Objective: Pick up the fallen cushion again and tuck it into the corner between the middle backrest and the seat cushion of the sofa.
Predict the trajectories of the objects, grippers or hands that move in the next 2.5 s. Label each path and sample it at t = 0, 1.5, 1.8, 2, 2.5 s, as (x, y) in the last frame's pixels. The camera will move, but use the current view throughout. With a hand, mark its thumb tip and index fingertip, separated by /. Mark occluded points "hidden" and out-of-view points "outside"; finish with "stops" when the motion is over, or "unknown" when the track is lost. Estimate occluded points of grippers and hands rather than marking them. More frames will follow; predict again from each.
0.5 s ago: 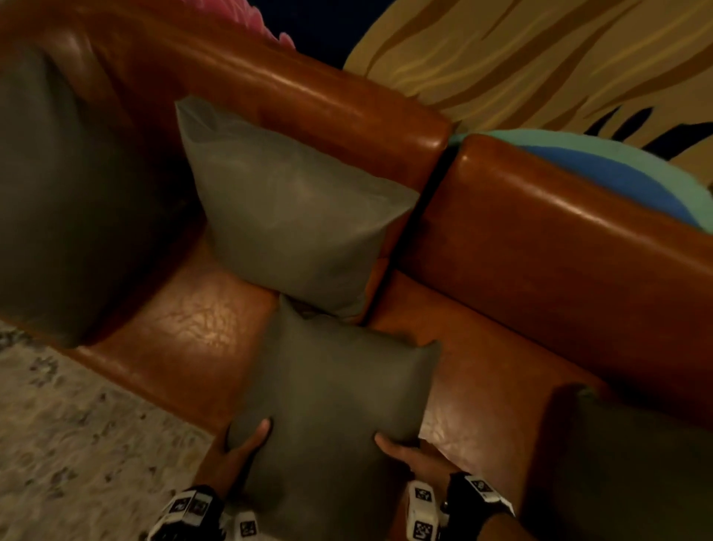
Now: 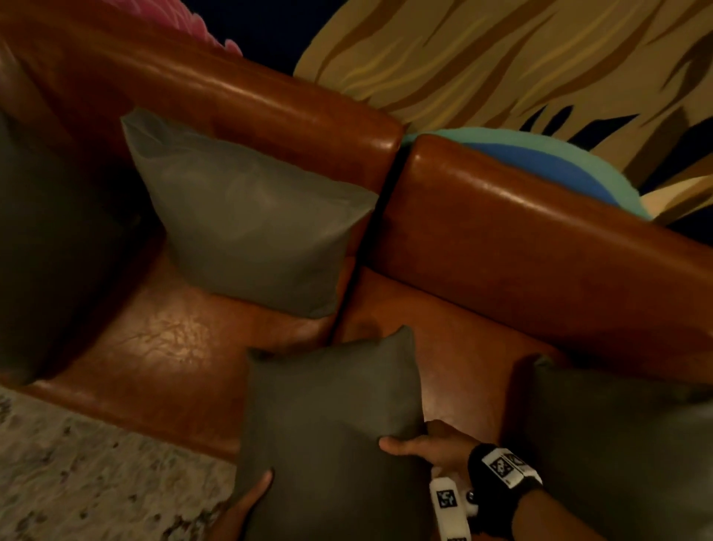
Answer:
dark green cushion: (332, 444) (434, 358) (466, 367) (499, 345) (501, 310)
right hand: (380, 445)/(397, 431) (546, 350)/(561, 363) (584, 378)/(576, 386) (614, 376)/(600, 381) (617, 336)/(605, 342)

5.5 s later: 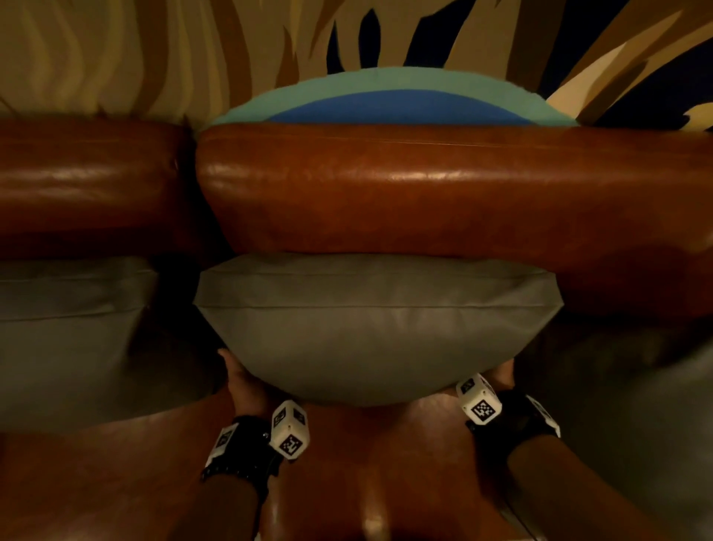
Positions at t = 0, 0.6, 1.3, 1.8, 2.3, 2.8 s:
dark green cushion: (377, 326) (371, 351) (373, 336) (368, 345) (372, 336) (364, 343)
left hand: (224, 346)/(267, 341) (341, 470)/(326, 313) (264, 377)/(288, 252) (283, 415)/(269, 251) (314, 388)/(316, 250) (242, 347)/(250, 262)
right hand: (492, 333)/(465, 335) (448, 438)/(489, 293) (482, 361)/(459, 249) (445, 400)/(457, 246) (422, 381)/(416, 247) (481, 369)/(473, 258)

